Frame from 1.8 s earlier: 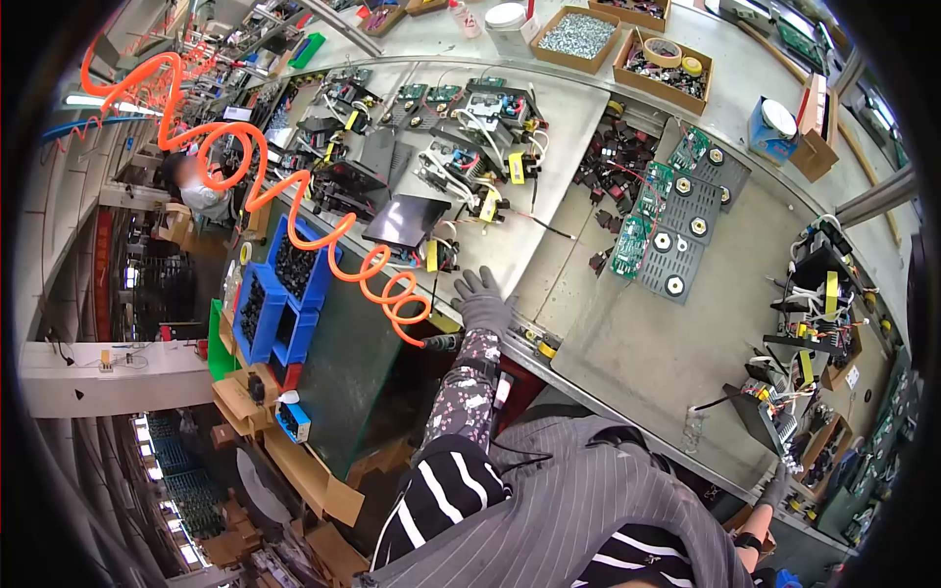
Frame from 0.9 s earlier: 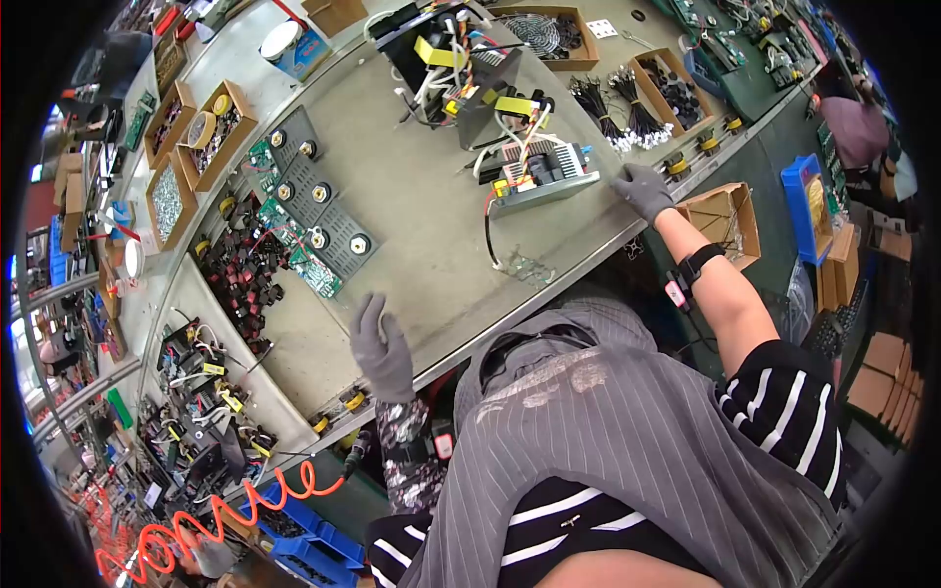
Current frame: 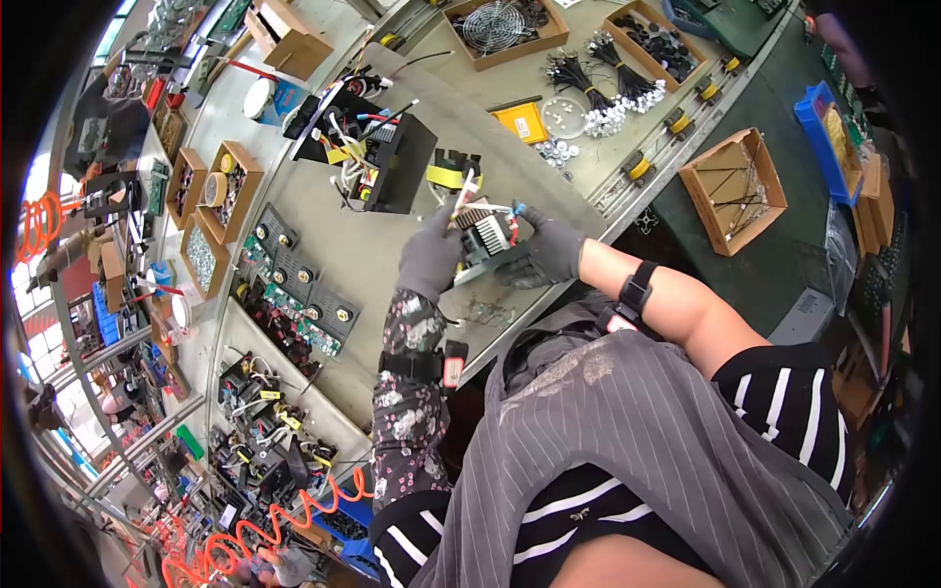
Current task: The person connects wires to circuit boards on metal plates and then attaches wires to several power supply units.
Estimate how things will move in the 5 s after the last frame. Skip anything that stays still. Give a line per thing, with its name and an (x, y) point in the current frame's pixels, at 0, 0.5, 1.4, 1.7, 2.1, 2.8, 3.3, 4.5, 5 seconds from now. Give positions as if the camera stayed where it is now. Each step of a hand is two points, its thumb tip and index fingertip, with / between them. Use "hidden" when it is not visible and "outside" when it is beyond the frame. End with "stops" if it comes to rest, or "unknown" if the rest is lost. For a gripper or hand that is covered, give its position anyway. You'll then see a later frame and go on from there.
power supply unit with black plate and wires: (482, 223) (487, 250) (443, 251) (449, 251) (459, 254) (451, 245) (451, 245) (466, 242) (493, 221)
left hand: (456, 233)/(450, 202) (507, 312)/(511, 289) (401, 253)/(397, 241) (395, 254)/(390, 240) (418, 232)/(406, 216) (403, 242)/(402, 221) (402, 242)/(398, 220) (407, 228)/(404, 223) (434, 232)/(416, 215)
right hand: (518, 202)/(497, 265) (509, 209)/(507, 207) (460, 260)/(422, 205) (493, 267)/(483, 226) (444, 249)/(434, 237) (439, 214)/(443, 203) (439, 211)/(434, 204) (444, 225)/(453, 211) (487, 209)/(488, 192)

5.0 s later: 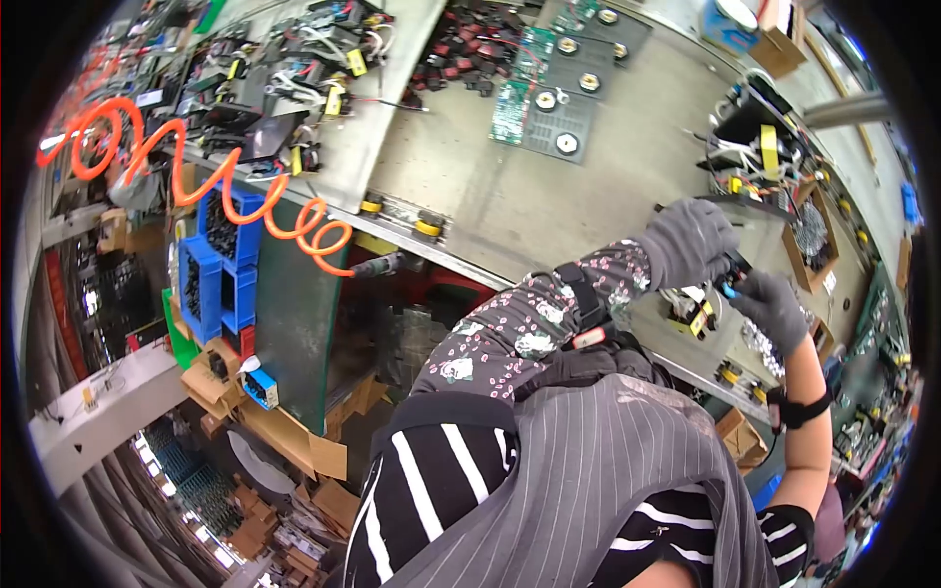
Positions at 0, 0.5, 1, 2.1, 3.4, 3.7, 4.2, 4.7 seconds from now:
power supply unit with black plate and wires: (703, 290) (716, 270) (743, 279) (738, 282) (631, 225) stops
large gray work pallet plate: (625, 173) (626, 194) (642, 212) (656, 186) (591, 141) stops
left hand: (723, 266)/(730, 243) (519, 215)/(468, 191) (546, 241)/(501, 198) (527, 228)/(509, 194) (620, 180)/(603, 168) (630, 180)/(610, 168) (637, 184)/(617, 175) (636, 187)/(618, 181)
right hand: (736, 302)/(746, 299) (760, 305)/(765, 306) (786, 313)/(790, 313) (764, 312)/(772, 304) (656, 209)/(663, 204) (672, 209)/(674, 207) (678, 213)/(689, 212) (679, 219)/(691, 215)

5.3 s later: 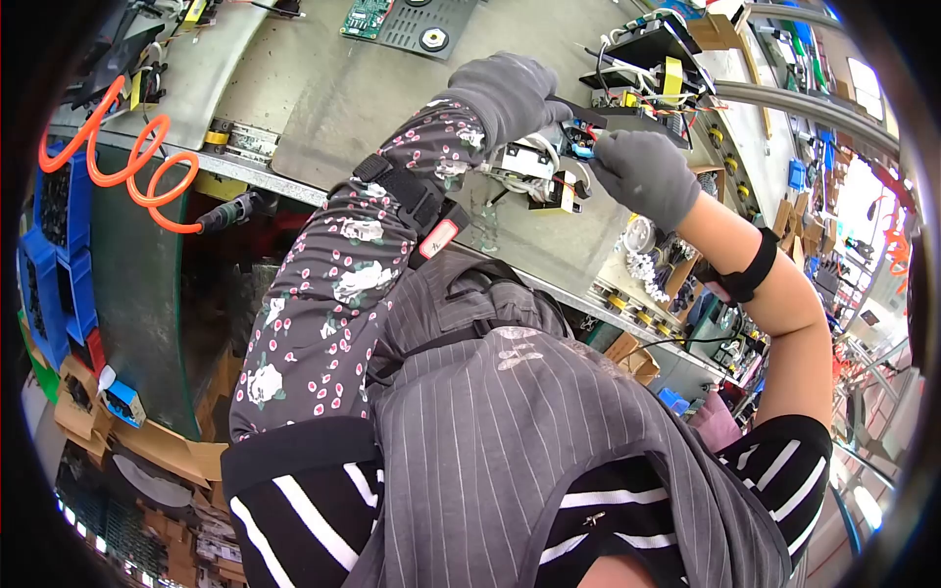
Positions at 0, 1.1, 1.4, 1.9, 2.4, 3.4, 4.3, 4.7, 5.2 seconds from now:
power supply unit with black plate and wires: (544, 159) (557, 159) (556, 159) (553, 161) (563, 179) (565, 184) (558, 183) stops
left hand: (564, 109)/(535, 99) (576, 120)/(547, 104) (580, 122)/(551, 105) (580, 119)/(554, 98) (585, 132)/(571, 115) stops
right hand: (601, 163)/(611, 162) (608, 157)/(611, 161) (608, 160)/(611, 163) (613, 154)/(607, 133) (616, 198)/(591, 192) (633, 156)/(616, 160) (597, 153)/(604, 152) (605, 166)/(610, 159) (599, 157)/(610, 174)

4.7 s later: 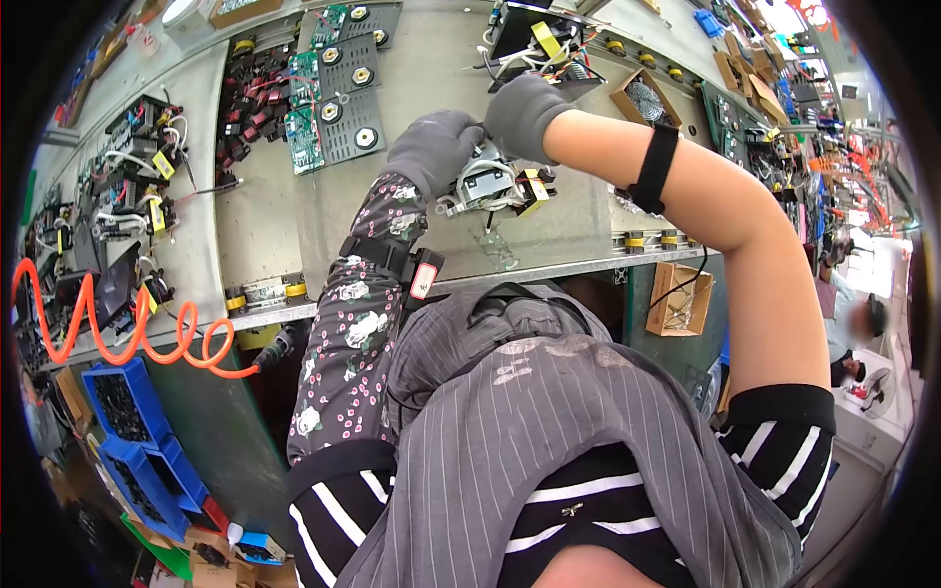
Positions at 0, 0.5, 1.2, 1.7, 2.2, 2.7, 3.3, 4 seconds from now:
power supply unit with black plate and wires: (491, 176) (494, 175) (507, 178) (514, 183) (514, 181) (516, 185) (556, 221) (553, 216)
power supply unit with black plate and wires: (541, 62) (541, 62) (541, 62) (541, 62) (541, 62) (541, 62) (541, 62) (550, 97)
left hand: (478, 130)/(470, 128) (481, 131)/(471, 128) (496, 140)/(486, 135) (501, 140)/(489, 133) (503, 139)/(492, 133) (514, 149)/(493, 142) (554, 198)/(543, 182) (553, 71)/(526, 56)
right hand: (515, 139)/(517, 132) (507, 137)/(529, 143) (525, 148)/(546, 159) (523, 149)/(539, 157) (530, 151)/(544, 160) (531, 155)/(543, 151) (602, 182)/(599, 195) (590, 109)/(585, 96)

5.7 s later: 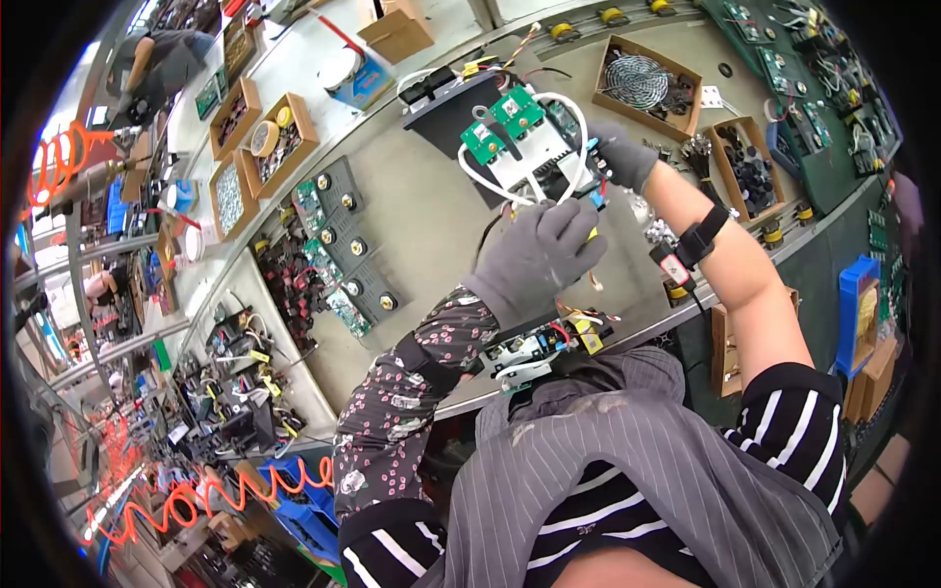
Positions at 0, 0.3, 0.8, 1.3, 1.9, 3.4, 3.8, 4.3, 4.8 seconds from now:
power supply unit with black plate and wires: (529, 150) (509, 156) (496, 228) (490, 231) (492, 221) (491, 234) (485, 229) (482, 238) (492, 229)
left hand: (574, 255)/(599, 242) (562, 288)/(592, 271) (452, 198)/(439, 173) (452, 187)/(446, 201) (482, 227)/(449, 187) (459, 200)/(457, 202) (449, 206)/(445, 190) (436, 215)/(433, 206) (442, 211)/(437, 203)
right hand: (572, 150)/(564, 150) (531, 120)/(512, 111) (467, 193)/(451, 183) (524, 223)/(519, 200) (504, 203)/(493, 193) (500, 212)/(507, 201) (499, 214)/(500, 203) (479, 223)/(486, 215) (463, 191)/(466, 190)

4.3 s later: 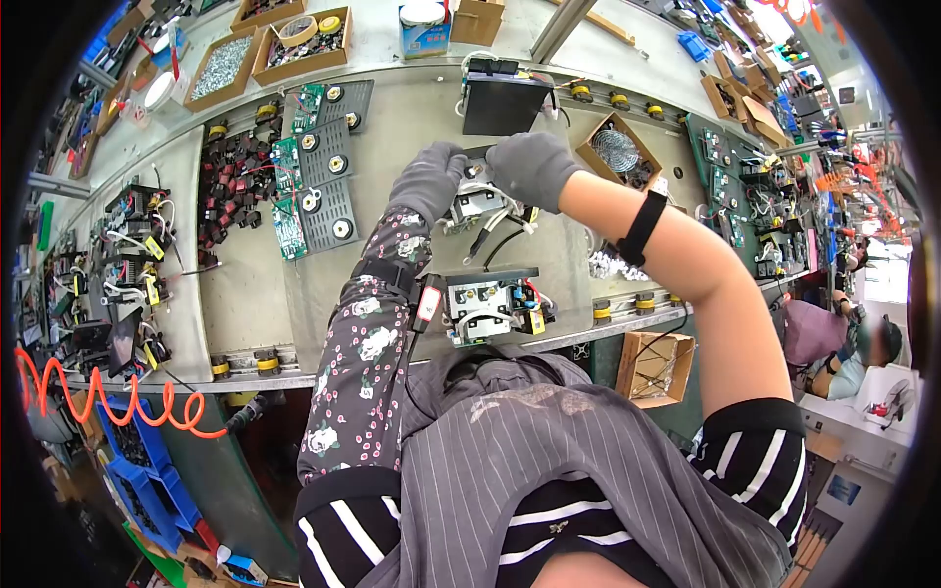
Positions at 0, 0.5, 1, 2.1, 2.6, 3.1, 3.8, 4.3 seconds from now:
power supply unit with black plate and wires: (482, 194) (487, 194) (484, 194) (501, 189) (493, 188) (493, 194) (498, 193) (502, 198)
right hand: (504, 173)/(508, 172) (492, 148)/(489, 151) (502, 160)/(506, 159) (518, 149)/(524, 144) (508, 160)/(523, 168) (501, 164)/(519, 177) (519, 173)/(530, 171) (528, 178)/(532, 177)

